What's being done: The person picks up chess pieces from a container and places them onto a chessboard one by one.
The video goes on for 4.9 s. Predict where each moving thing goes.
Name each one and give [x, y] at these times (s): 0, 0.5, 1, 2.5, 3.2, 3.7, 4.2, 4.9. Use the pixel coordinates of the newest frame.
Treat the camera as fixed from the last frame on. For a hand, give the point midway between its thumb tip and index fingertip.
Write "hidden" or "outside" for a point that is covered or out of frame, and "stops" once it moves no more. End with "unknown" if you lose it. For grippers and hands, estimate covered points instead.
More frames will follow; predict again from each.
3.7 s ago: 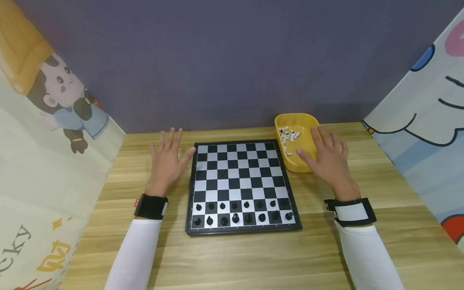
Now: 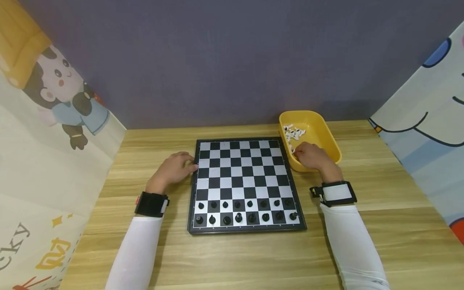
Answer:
white chess pawn: [293, 149] [296, 149] [292, 146] [300, 143] [297, 138] [290, 137] [279, 139] [268, 146]
right hand: [299, 154] [304, 153] [297, 146] [303, 144] [302, 133] [296, 131] [284, 134] [273, 142]

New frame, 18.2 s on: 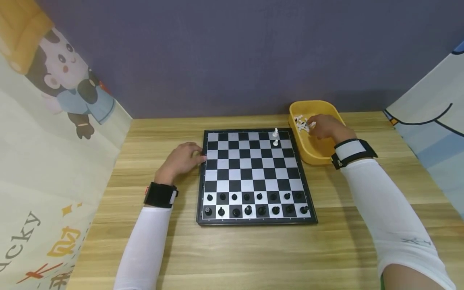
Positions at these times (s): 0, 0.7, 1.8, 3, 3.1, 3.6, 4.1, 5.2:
white chess knight: [312, 126] [306, 135] [305, 133] [290, 128] [287, 129] [274, 133] [257, 136] [227, 137]
right hand: [313, 128] [312, 136] [310, 132] [292, 128] [290, 129] [279, 132] [259, 132] [228, 134]

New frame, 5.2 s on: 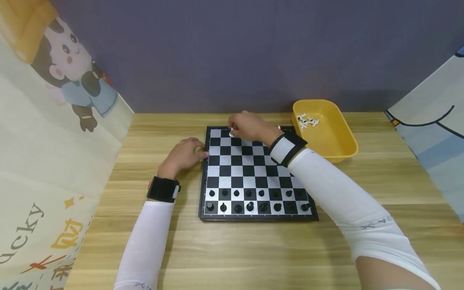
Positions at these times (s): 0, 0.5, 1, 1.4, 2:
right hand: [231, 131] [228, 130] [227, 129] [227, 130] [245, 120]

